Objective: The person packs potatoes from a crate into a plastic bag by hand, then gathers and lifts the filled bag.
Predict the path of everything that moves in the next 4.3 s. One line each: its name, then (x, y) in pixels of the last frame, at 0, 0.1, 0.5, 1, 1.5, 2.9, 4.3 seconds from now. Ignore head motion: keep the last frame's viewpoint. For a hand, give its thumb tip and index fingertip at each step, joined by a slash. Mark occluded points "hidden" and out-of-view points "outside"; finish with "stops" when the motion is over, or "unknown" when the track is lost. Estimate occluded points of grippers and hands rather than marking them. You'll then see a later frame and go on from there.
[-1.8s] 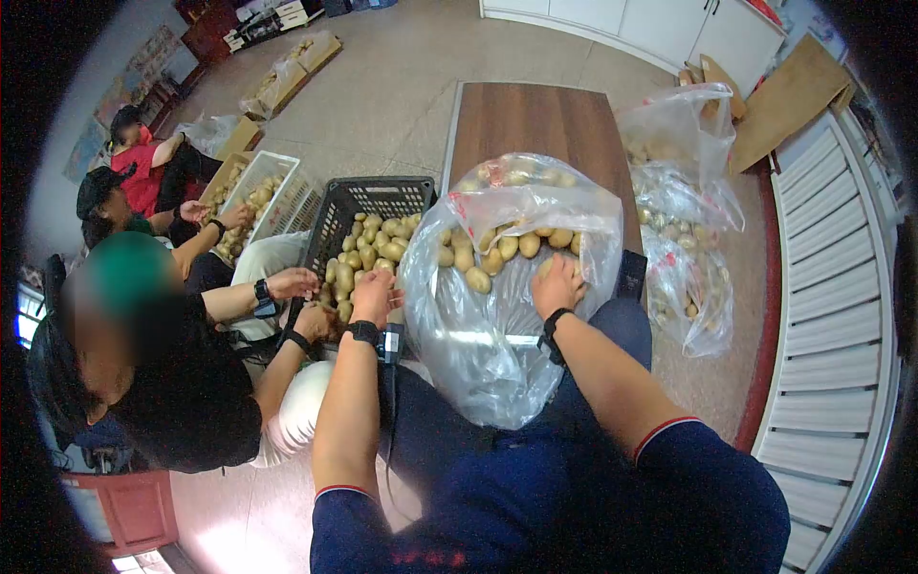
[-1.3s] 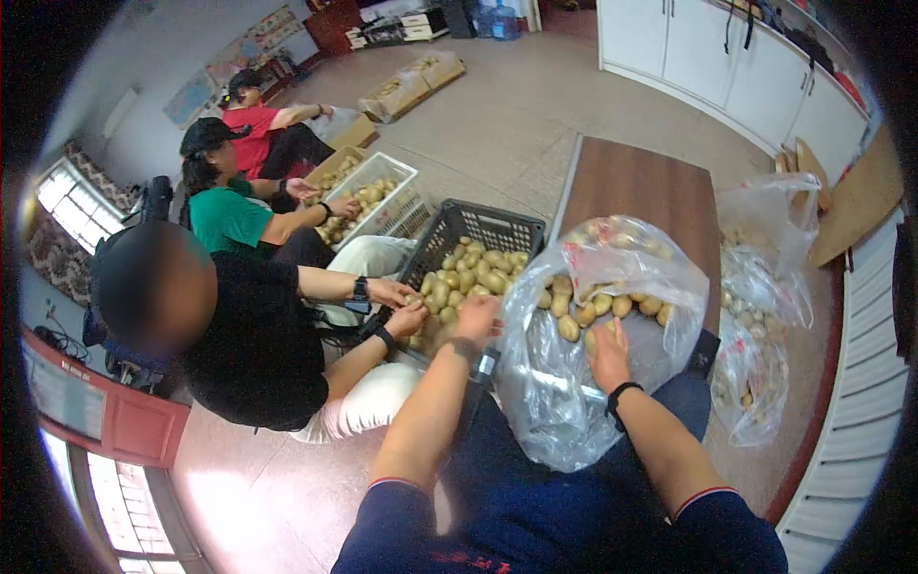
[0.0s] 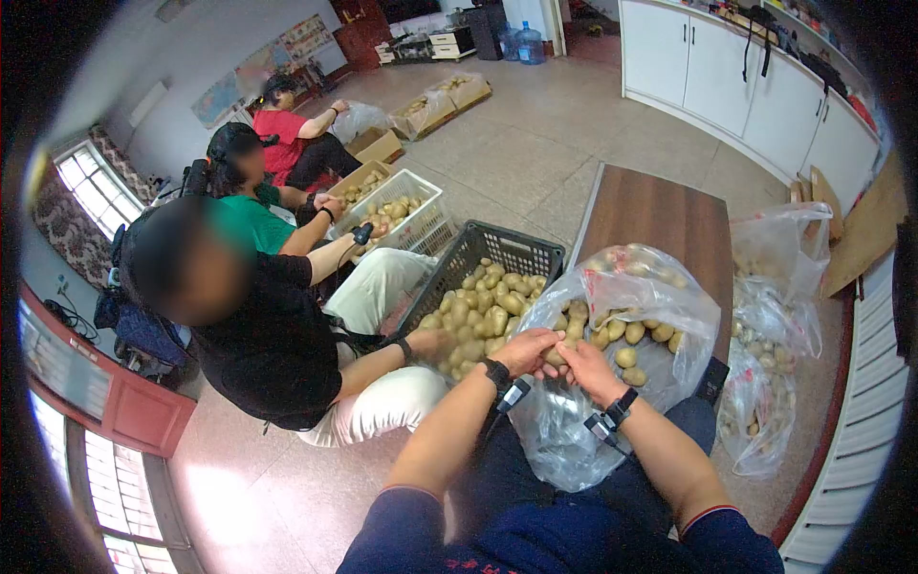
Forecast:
yellow potato: (554, 356) (551, 355) (527, 324) (488, 331) (483, 343) hidden hidden
yellow potato: (625, 357) (625, 357) (625, 356) (624, 355) (623, 357) (513, 328) hidden
left hand: (561, 331)/(563, 339) (559, 331)/(561, 339) (519, 306)/(524, 308) (492, 319)/(491, 322) (474, 348)/(469, 337) (508, 315)/(513, 315) (550, 329)/(550, 336)
right hand: (561, 344)/(558, 354) (560, 342)/(563, 357) (611, 357)/(621, 344) (621, 374)/(633, 350) (619, 368)/(630, 354) (602, 343)/(603, 338) (653, 309)/(656, 310)

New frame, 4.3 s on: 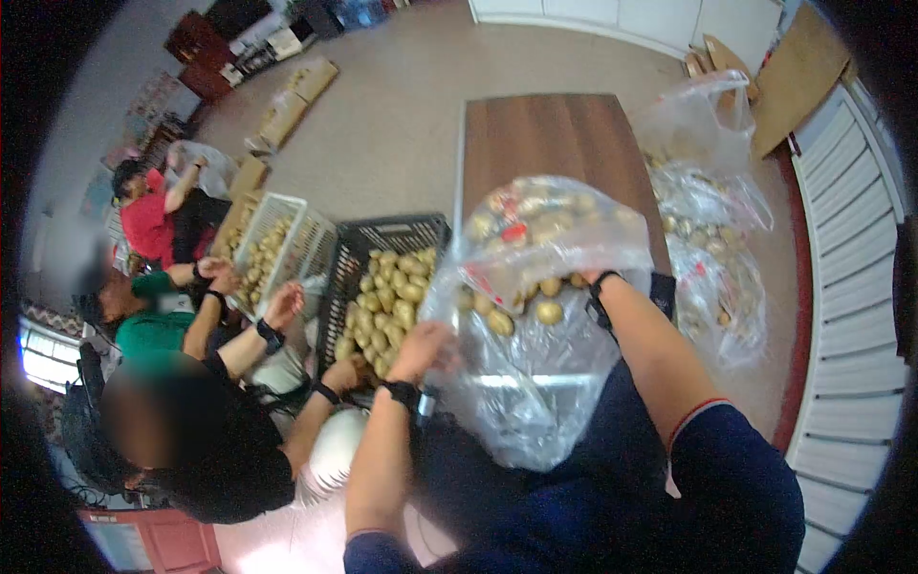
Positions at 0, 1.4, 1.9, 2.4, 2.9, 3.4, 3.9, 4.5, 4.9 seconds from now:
clear plastic bag with red print: (534, 309) (531, 321) (532, 319) (534, 315) (541, 313) (539, 323) (529, 325) (530, 328) (524, 330)
oblong yellow potato: hidden hidden hidden hidden hidden hidden hidden (559, 286) (537, 313)
left hand: (448, 324)/(452, 329) (454, 329)/(455, 331) (449, 318)/(439, 308) (449, 308)/(443, 301) (451, 314)/(445, 307) (455, 312)/(457, 309) (439, 329)/(445, 332) stops
right hand: (565, 246)/(570, 244) (487, 273)/(506, 259) (533, 210)/(522, 212) (567, 204)/(575, 205) (518, 222)/(521, 206) (557, 262)/(562, 241) (543, 318)/(541, 295) (554, 310)/(550, 296) (538, 315)/(537, 293)

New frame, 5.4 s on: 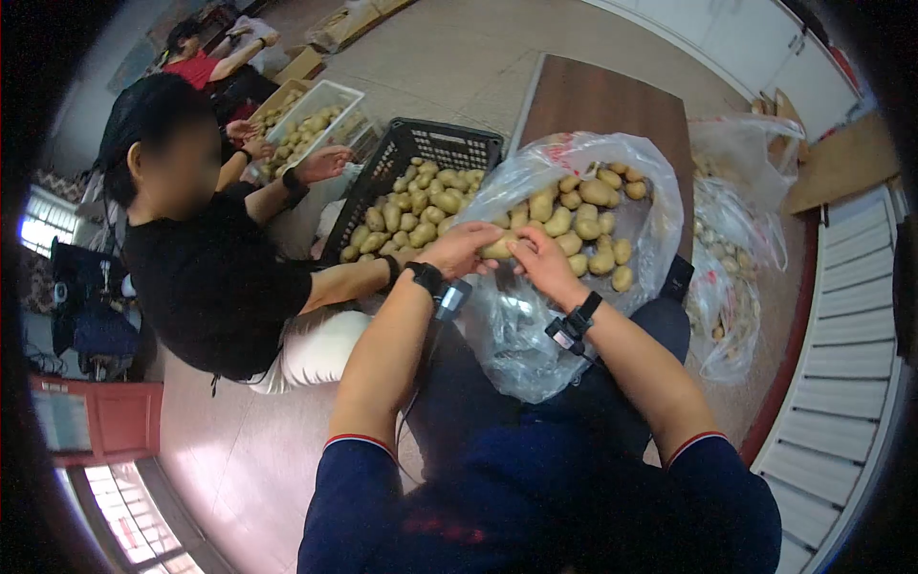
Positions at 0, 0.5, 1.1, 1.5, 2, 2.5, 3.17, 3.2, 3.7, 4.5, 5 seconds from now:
oblong yellow potato: (498, 247) (445, 219) hidden hidden hidden hidden hidden hidden hidden hidden hidden
yellow potato: (601, 263) (582, 269) (561, 275) (550, 269) (510, 247) (484, 230) hidden hidden hidden hidden hidden
yellow potato: hidden (601, 259) (601, 259) (601, 259) (601, 259) (601, 259) (595, 257) (595, 256) (598, 251) (525, 235) (478, 231)
left hand: (498, 226)/(502, 228) (438, 210)/(441, 207) (421, 248)/(415, 243) (451, 211)/(454, 215) (509, 228)/(513, 241) (481, 210)/(487, 213) (417, 219)/(421, 219) (417, 220)/(421, 220) (411, 245)/(410, 237) (480, 211)/(485, 218) (470, 205)/(480, 209)
right hand: (513, 243)/(514, 233) (562, 270)/(575, 254) (561, 282)/(566, 266) (544, 269)/(554, 261) (504, 250)/(510, 234) (531, 269)/(537, 249) (585, 262)/(603, 243) (585, 262)/(604, 243) (583, 254)/(597, 248) (534, 235)/(529, 218) (498, 237)/(500, 223)

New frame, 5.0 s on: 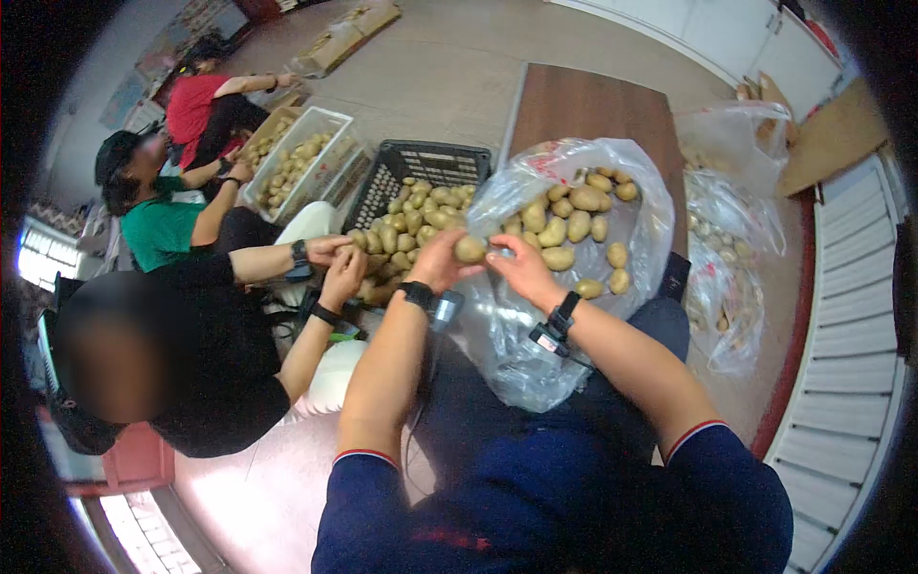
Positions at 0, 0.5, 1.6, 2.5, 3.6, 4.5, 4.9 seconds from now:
yellow potato: (470, 248) (425, 250) hidden hidden hidden hidden hidden
small yellow potato: (617, 254) hidden (579, 258) (484, 264) hidden hidden hidden
oblong yellow potato: (588, 288) (588, 288) hidden hidden hidden (565, 273) (523, 266)
left hand: (460, 223)/(471, 226) (412, 230)/(420, 235) (430, 233)/(431, 234) (483, 237)/(491, 249) (407, 249)/(412, 250) (406, 263)/(403, 260) (477, 236)/(478, 242)
right hand: (490, 253)/(492, 238) (587, 253)/(600, 231) (580, 267)/(582, 242) (491, 256)/(491, 271) (574, 291)/(579, 279) (562, 264)/(565, 264) (530, 249)/(522, 265)

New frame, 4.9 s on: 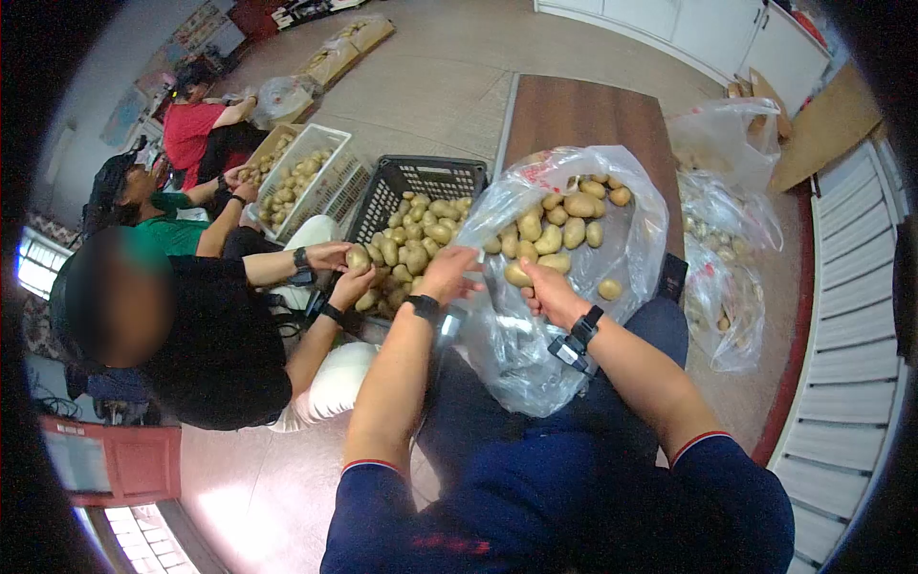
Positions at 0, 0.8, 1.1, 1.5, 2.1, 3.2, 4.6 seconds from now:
oblong yellow potato: (518, 273) (454, 257) hidden hidden hidden hidden hidden
small yellow potato: (610, 288) hidden hidden hidden (569, 281) (474, 271) (424, 266)
left hand: (473, 246)/(475, 252) (448, 238)/(453, 241) (422, 248)/(426, 250) (422, 284)/(415, 272) (424, 263)/(421, 260) (467, 248)/(478, 258) (414, 251)/(422, 253)
right hand: (525, 256)/(518, 272) (574, 265)/(583, 248) (591, 279)/(601, 266) (584, 286)/(590, 272) (565, 282)/(571, 266) (481, 273)/(476, 254) (555, 288)/(549, 263)

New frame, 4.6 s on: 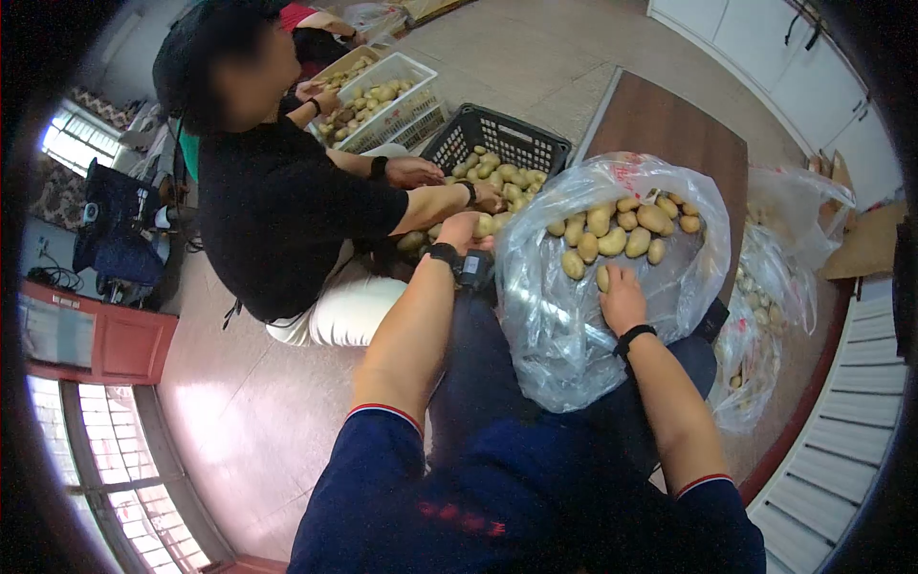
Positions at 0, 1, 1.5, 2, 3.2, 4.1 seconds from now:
large oblong yellow potato: (605, 278) (592, 282) (561, 265) (532, 243) hidden hidden
yellow potato: hidden hidden hidden hidden (607, 272) (586, 275)
left hand: (480, 208)/(487, 212) (469, 234)/(468, 232) (527, 211)/(529, 227) (542, 216)/(542, 230) (484, 207)/(489, 215) (507, 205)/(506, 205)
right hand: (607, 291)/(610, 265) (602, 276)/(597, 275) (575, 250)/(565, 257) (569, 235)/(567, 230) (593, 290)/(583, 269) (591, 288)/(590, 261)

